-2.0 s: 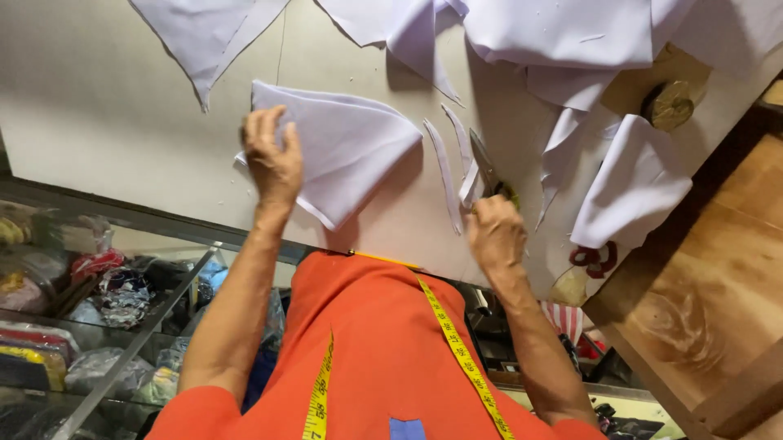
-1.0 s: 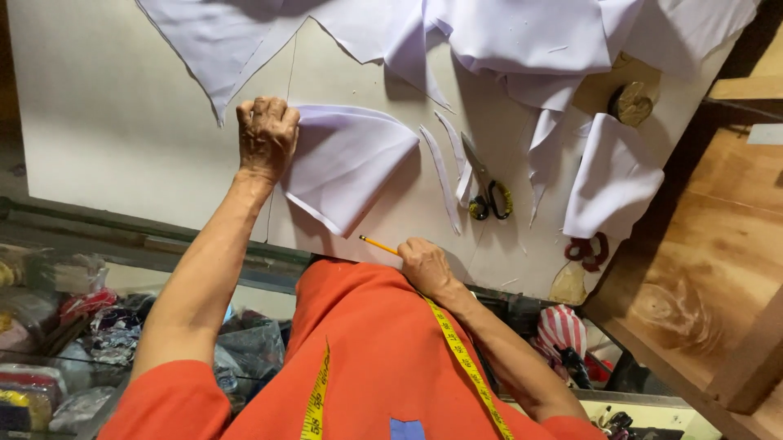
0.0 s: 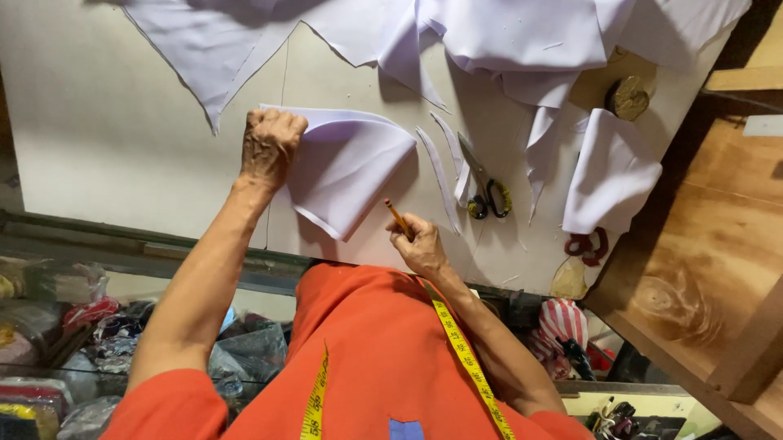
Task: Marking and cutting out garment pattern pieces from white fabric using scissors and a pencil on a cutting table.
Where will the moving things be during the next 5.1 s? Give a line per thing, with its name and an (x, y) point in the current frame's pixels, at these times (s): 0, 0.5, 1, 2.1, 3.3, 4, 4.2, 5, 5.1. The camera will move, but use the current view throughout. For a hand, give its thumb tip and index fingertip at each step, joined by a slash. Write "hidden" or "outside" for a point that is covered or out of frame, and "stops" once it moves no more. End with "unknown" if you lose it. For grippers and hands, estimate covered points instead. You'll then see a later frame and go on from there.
yellow pencil: (400, 220) (471, 222) (457, 222) (467, 227) (470, 222) (442, 216) (414, 211) (490, 246) (478, 251)
white fabric sleeve piece: (346, 165) (361, 176) (343, 170) (336, 162) (335, 160) (327, 157) (326, 158) (337, 159) (336, 159)
left hand: (293, 135)/(298, 137) (401, 220)/(405, 206) (313, 166)/(295, 127) (422, 236)/(424, 233) (432, 239)/(423, 239) (374, 199)/(372, 195) (372, 199)/(373, 193) (401, 215)/(404, 204) (423, 223)/(431, 216)
right hand: (397, 236)/(389, 230) (429, 242)/(438, 239) (435, 239)/(440, 238) (446, 233)/(442, 235) (457, 225)/(441, 241) (420, 204)/(417, 200) (391, 204)/(392, 200) (469, 231)/(470, 229) (459, 236)/(461, 234)

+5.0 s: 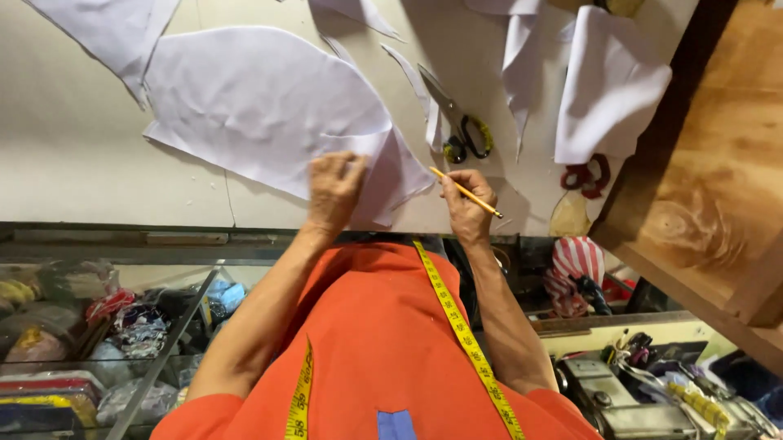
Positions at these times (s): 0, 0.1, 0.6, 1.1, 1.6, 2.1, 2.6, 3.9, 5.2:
yellow pencil: (466, 192) (454, 199) (458, 202) (465, 189) (440, 177) (447, 172) (436, 171) (371, 157) (468, 211)
left hand: (364, 170)/(365, 157) (392, 176)/(399, 166) (408, 174)/(414, 168) (411, 189)/(409, 191) (406, 188)/(405, 187) (401, 190)/(404, 190) (406, 198)/(401, 187) (325, 155)/(327, 155) (408, 185)/(420, 178)
right hand: (442, 178)/(444, 176) (433, 185)/(436, 182) (439, 188)/(438, 189) (445, 196)/(442, 189) (411, 182)/(418, 178) (420, 177)/(420, 182) (408, 177)/(406, 181) (346, 153)/(347, 152) (452, 199)/(449, 201)

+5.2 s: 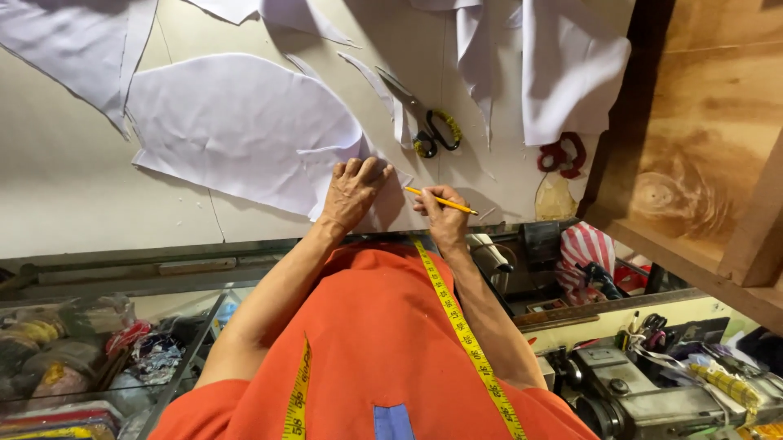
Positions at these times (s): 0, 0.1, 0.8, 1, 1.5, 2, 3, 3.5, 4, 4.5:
yellow pencil: (440, 200) (450, 202) (449, 223) (431, 224) (348, 172) (408, 188) (505, 267) (551, 237) (611, 279) (650, 272)
white fabric sleeve piece: (251, 132) (252, 134) (291, 140) (303, 145) (300, 151) (330, 171) (439, 154) (526, 180) (554, 263) (586, 248)
folded white fabric piece: (571, 71) (571, 71) (571, 71) (571, 71) (571, 71) (571, 71) (571, 71) (571, 71) (558, 68) (505, 130)
left hand: (378, 182)/(388, 173) (378, 182)/(388, 173) (197, 131)/(189, 126) (223, 139)/(223, 142) (213, 147)/(212, 148) (286, 156)/(273, 135) (435, 186)/(438, 160) (537, 212)/(535, 196) (513, 74)/(497, 74) (460, 143)/(451, 141)
right hand: (422, 190)/(421, 193) (431, 190)/(428, 194) (439, 216)/(431, 227) (419, 220)/(413, 220) (372, 191)/(367, 185) (406, 191)/(409, 191) (474, 278)/(497, 260) (551, 263)/(566, 237) (603, 298)/(600, 303) (639, 277)/(634, 299)

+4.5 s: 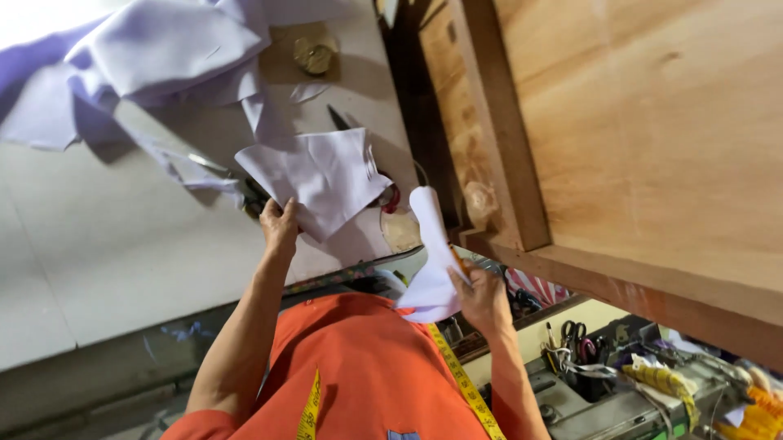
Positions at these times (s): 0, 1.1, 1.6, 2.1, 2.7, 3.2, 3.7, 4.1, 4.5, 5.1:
yellow pencil: (460, 263) (292, 223) (292, 235) (381, 238) (409, 244) (409, 274) (386, 230) (255, 167) (208, 251) (208, 258)
white fabric sleeve piece: (434, 263) (329, 172) (316, 176) (320, 160) (350, 124) stops
folded white fabric piece: (318, 177) (259, 181) (245, 178) (264, 127) hidden hidden hidden hidden hidden hidden
white fabric sleeve piece: outside outside outside outside outside outside outside (84, 106) (90, 262) (99, 259)
left hand: (292, 199)/(289, 199) (285, 203)/(292, 207) (257, 198)/(283, 213) (303, 158)/(303, 152) (293, 92)/(268, 75) unknown
right hand: (448, 269)/(460, 293) (314, 225)/(299, 204) (300, 249)/(289, 217) (375, 242)/(378, 229) (405, 252)/(408, 246) (401, 277)/(407, 268) (373, 232)/(378, 224) (280, 162)/(240, 173) (196, 257)/(200, 267) (187, 276)/(198, 275)

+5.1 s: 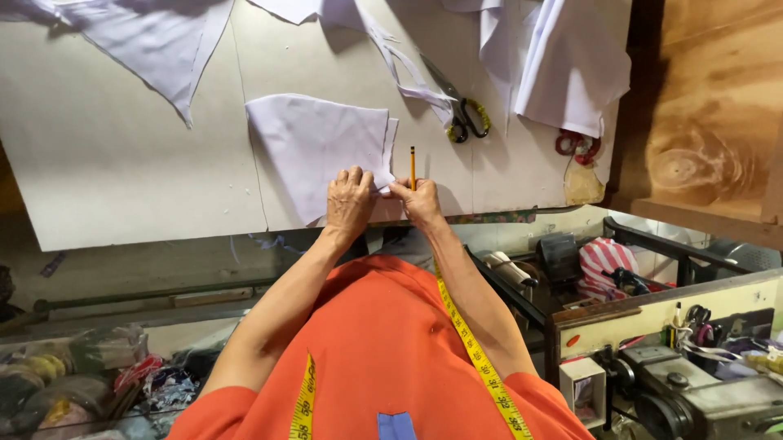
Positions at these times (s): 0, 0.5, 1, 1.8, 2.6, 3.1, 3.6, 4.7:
yellow pencil: (412, 170) (414, 170) (428, 182) (487, 113) (506, 100) stops
scissors with black and yellow handles: (459, 106) (459, 106) (459, 106) (459, 106) (461, 109) (476, 151) (462, 219) (431, 226)
white fabric sleeve piece: (321, 149) (324, 154) (306, 164) (288, 160) (292, 111) (273, 103) (283, 122) (284, 116)
left hand: (372, 191)/(366, 186) (368, 186)/(367, 189) (217, 211)/(207, 205) (323, 189)/(302, 150) (327, 164)/(314, 120) (368, 212)/(363, 208) (318, 219)/(309, 233) (339, 213)/(338, 225)
right hand: (381, 184)/(388, 185) (386, 182)/(390, 187) (404, 191)/(406, 194) (482, 132)/(486, 125) (467, 132)/(475, 117) (480, 160)/(479, 152) (454, 240)/(452, 230) (423, 255)/(428, 244)

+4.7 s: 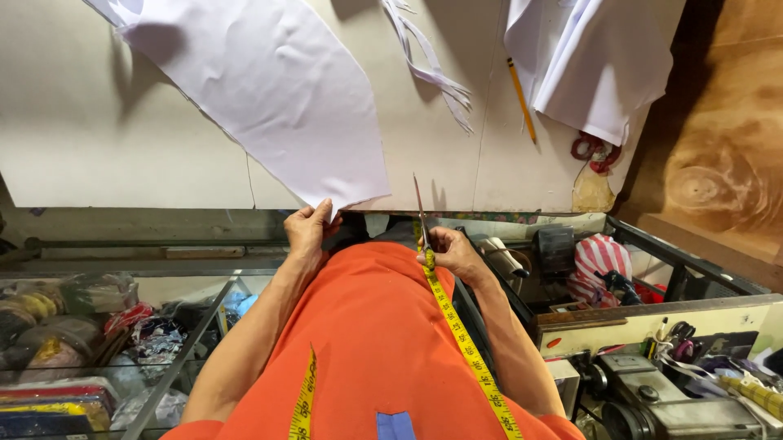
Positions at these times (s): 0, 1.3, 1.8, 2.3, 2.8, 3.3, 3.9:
scissors with black and yellow handles: (423, 230) (410, 226) (409, 227) (403, 220) (398, 215) (394, 210) (387, 201)
white fabric sleeve piece: (275, 92) (277, 94) (275, 90) (274, 84) (271, 84) (269, 84) (267, 76)
left hand: (329, 200)/(328, 212) (355, 187)/(360, 169) stops
right hand: (411, 259)/(418, 246) (412, 245)/(409, 220) (412, 248)/(410, 223) (406, 240)/(406, 215) (402, 237)/(402, 211) (399, 234)/(398, 209) (393, 227)/(393, 201)

